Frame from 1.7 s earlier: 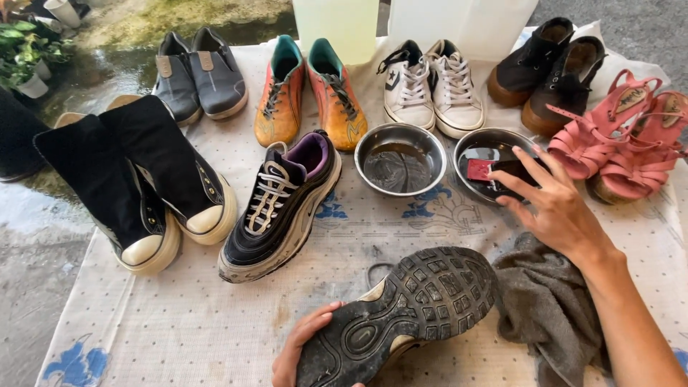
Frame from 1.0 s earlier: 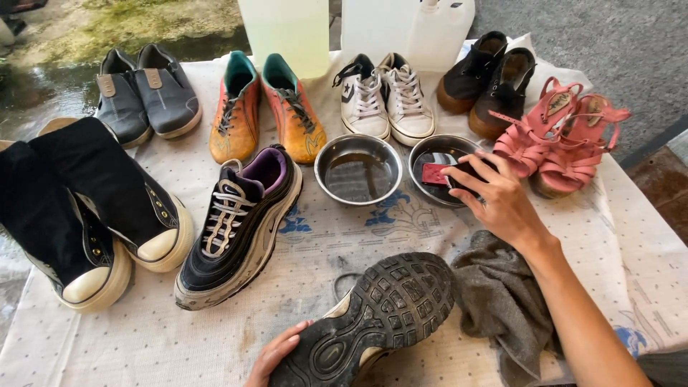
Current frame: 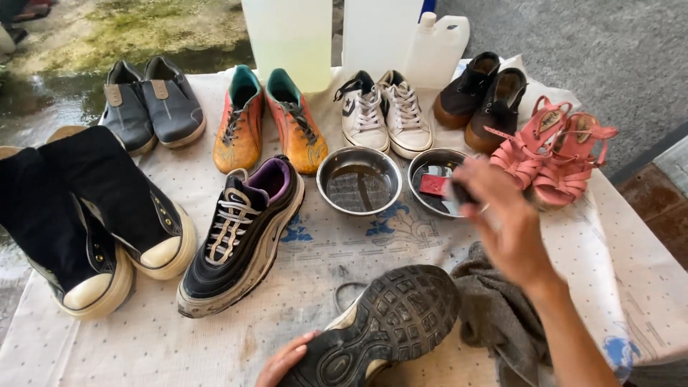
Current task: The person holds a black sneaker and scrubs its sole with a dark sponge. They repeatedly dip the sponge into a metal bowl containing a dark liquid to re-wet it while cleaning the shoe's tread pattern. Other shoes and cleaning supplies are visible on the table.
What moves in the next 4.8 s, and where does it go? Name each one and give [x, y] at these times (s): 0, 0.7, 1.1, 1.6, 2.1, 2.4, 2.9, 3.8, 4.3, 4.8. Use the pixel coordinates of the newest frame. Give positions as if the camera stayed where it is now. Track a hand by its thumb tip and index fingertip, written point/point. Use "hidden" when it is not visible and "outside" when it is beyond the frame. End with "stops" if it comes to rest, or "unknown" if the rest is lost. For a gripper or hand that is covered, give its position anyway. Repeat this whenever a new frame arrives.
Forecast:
black sneaker with dark treaded sole: [371, 328] [370, 338] [372, 342] [372, 342] [374, 341] [372, 342] [372, 342] [321, 351] [335, 356] [335, 366]
dark scrubbing sponge: [462, 191] [420, 311] [416, 315] [414, 316] [415, 309] [421, 314] [422, 312] [382, 301] [388, 324] [410, 321]
left hand: [299, 385]/[307, 348] outside/[320, 363] outside/[323, 366] outside/[326, 370] outside/[326, 371] outside/[323, 369] outside/[319, 364] outside/[273, 363] outside/[283, 372] outside
right hand: [465, 206]/[457, 173] [400, 328]/[406, 280] [394, 348]/[387, 299] [392, 343]/[385, 301] [394, 341]/[384, 295] [396, 351]/[393, 301] [398, 340]/[396, 293] [365, 336]/[364, 283] [363, 354]/[359, 317] [397, 335]/[402, 297]

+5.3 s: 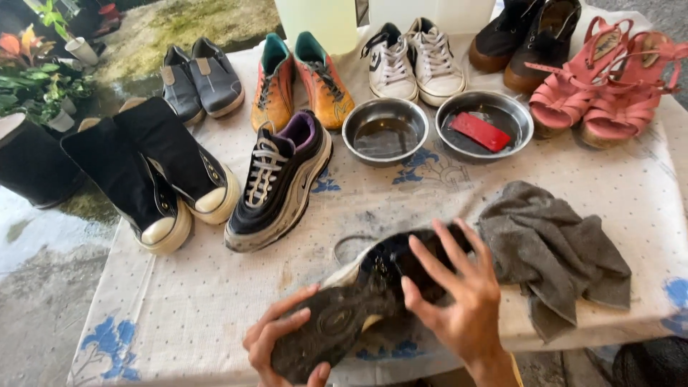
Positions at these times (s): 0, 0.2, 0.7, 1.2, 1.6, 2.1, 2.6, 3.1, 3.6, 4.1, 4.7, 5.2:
dark scrubbing sponge: [432, 263] [428, 265] [415, 273] [420, 265] [424, 259] [419, 258] [437, 259] [426, 284] [440, 264] [432, 266] [422, 246] [427, 236]
left hand: [324, 353]/[303, 313] [322, 359]/[301, 318] [325, 366]/[300, 323] [326, 367]/[300, 321] [331, 373]/[310, 323] [327, 369]/[302, 325] [331, 374]/[308, 323] [334, 366]/[313, 315] [327, 357]/[311, 308] [326, 359]/[304, 308] [323, 355]/[302, 306] [321, 352]/[303, 304]
right hand: [407, 277]/[413, 242] [395, 295]/[404, 252] [384, 301]/[388, 258] [394, 283]/[400, 238] [397, 275]/[404, 231] [387, 267]/[402, 229] [410, 265]/[423, 225] [391, 311]/[403, 265] [414, 276]/[430, 236] [405, 272]/[422, 241] [400, 269]/[398, 231] [410, 264]/[399, 227]

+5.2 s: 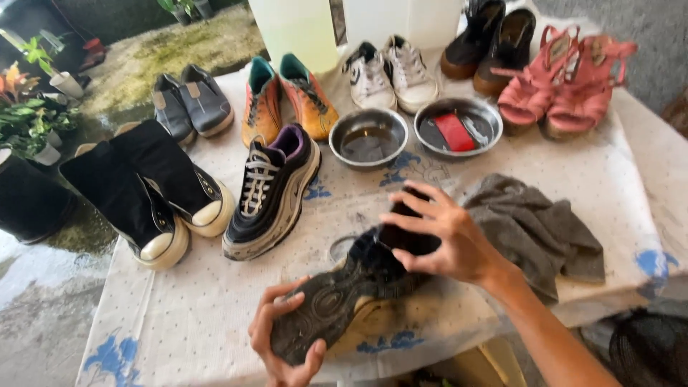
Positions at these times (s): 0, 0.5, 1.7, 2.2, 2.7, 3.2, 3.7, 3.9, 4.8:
black sneaker with dark treaded sole: [353, 288] [347, 281] [346, 286] [346, 285] [344, 283] [347, 282] [348, 278] [347, 277] [342, 274]
dark scrubbing sponge: [410, 226] [420, 262] [404, 266] [408, 260] [422, 272] [408, 281] [408, 282] [432, 268] [440, 250]
left hand: [318, 337]/[298, 296] [315, 334]/[299, 295] [315, 337]/[299, 299] [316, 339]/[299, 299] [313, 333]/[298, 294] [310, 332]/[297, 294] [308, 329]/[296, 292] [309, 326]/[296, 290] [298, 325]/[285, 289]
right hand: [396, 254]/[384, 219] [405, 289]/[398, 246] [374, 293]/[378, 247] [380, 283]/[382, 241] [388, 285]/[402, 247] [374, 302]/[395, 263] [387, 296]/[401, 263] [409, 271]/[431, 234] [424, 269]/[420, 230]

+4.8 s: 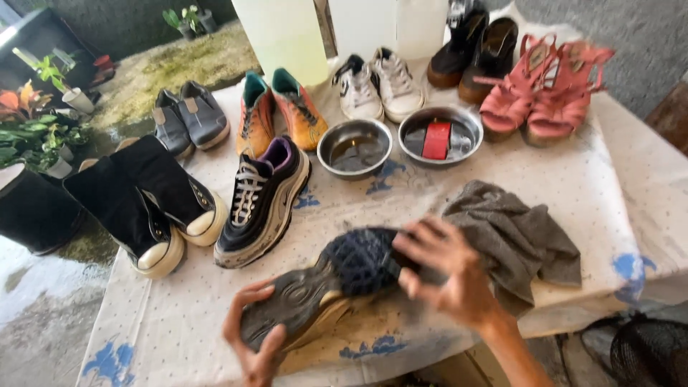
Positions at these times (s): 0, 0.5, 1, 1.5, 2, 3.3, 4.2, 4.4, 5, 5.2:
black sneaker with dark treaded sole: [326, 279] [305, 297] [303, 295] [302, 296] stops
dark scrubbing sponge: [419, 256] [390, 250] [385, 267] [382, 269] [382, 277] [357, 296] [363, 260] [356, 293] [376, 290] [398, 290]
left hand: [281, 328]/[272, 294] [236, 328]/[246, 297] [239, 331]/[248, 298] [238, 332]/[247, 299] [239, 331]/[249, 298] [237, 333]/[247, 299] [238, 340]/[247, 303] [237, 337]/[246, 303] [235, 333]/[247, 300] [236, 330]/[247, 298]
right hand: [404, 274]/[400, 236] [387, 282]/[374, 248] [381, 302]/[359, 273] [383, 308]/[353, 278] [385, 317]/[355, 289] [358, 339]/[334, 312] [348, 291]/[335, 259] [349, 318]/[325, 286] [364, 315]/[358, 273] [383, 308]/[378, 275]

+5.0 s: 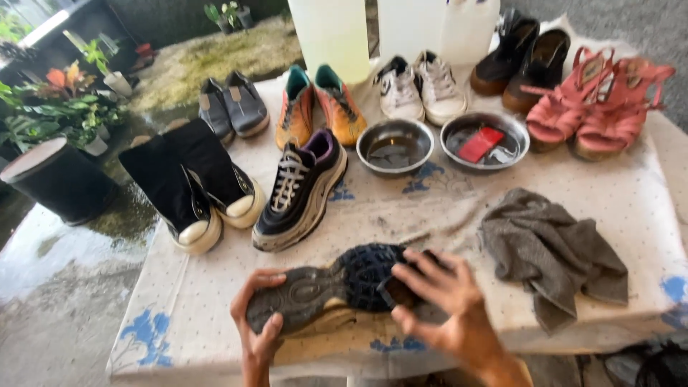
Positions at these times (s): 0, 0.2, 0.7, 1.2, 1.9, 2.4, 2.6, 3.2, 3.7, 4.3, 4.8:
black sneaker with dark treaded sole: [335, 287] [336, 286] [339, 284] [338, 282] [341, 287] [339, 290] [341, 293] stops
dark scrubbing sponge: [414, 288] [436, 291] [449, 282] [447, 259] [420, 257] [428, 260] [413, 263] [419, 263] [408, 243] [403, 239] [410, 251]
left hand: [278, 312]/[285, 283] [277, 310]/[285, 281] [278, 309]/[283, 280] [278, 307]/[283, 278] [281, 322]/[285, 289] [280, 327]/[284, 291] [282, 331]/[284, 293] [287, 345]/[279, 305] stops
right hand: [399, 312]/[397, 270] [419, 307]/[417, 273] [434, 292]/[435, 257] [438, 289]/[434, 252] [405, 267]/[404, 233] [402, 266]/[423, 235] [388, 269]/[406, 234] [386, 269]/[408, 234] [387, 272]/[389, 232] [384, 264]/[385, 224] [398, 285]/[389, 245]

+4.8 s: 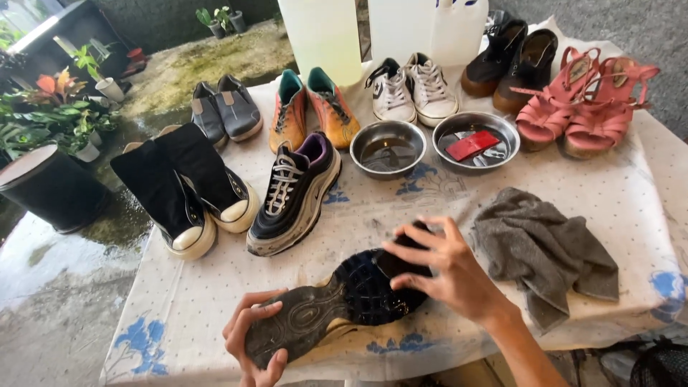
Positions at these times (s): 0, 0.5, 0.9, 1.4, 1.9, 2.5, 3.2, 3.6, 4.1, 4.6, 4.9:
dark scrubbing sponge: [406, 252] [400, 242] [408, 249] [406, 246] [402, 248] [414, 246] [422, 265] [414, 271] [409, 277] [395, 260] [408, 270]
left hand: [283, 345]/[278, 305] [284, 346]/[283, 307] [283, 347]/[281, 307] [285, 354]/[283, 313] [283, 351]/[283, 312] [283, 351]/[283, 311] [287, 354]/[284, 317] [289, 349]/[287, 321] [282, 345]/[286, 321] [294, 349]/[283, 314] [290, 350]/[280, 317]
right hand: [396, 286]/[385, 246] [387, 272]/[379, 234] [394, 279]/[388, 240] [386, 268]/[391, 230] [391, 280]/[384, 242] [396, 272]/[396, 232] [421, 288]/[417, 246] [406, 288]/[423, 260] [396, 298]/[395, 268] [389, 281]/[385, 252] [404, 294]/[395, 262]

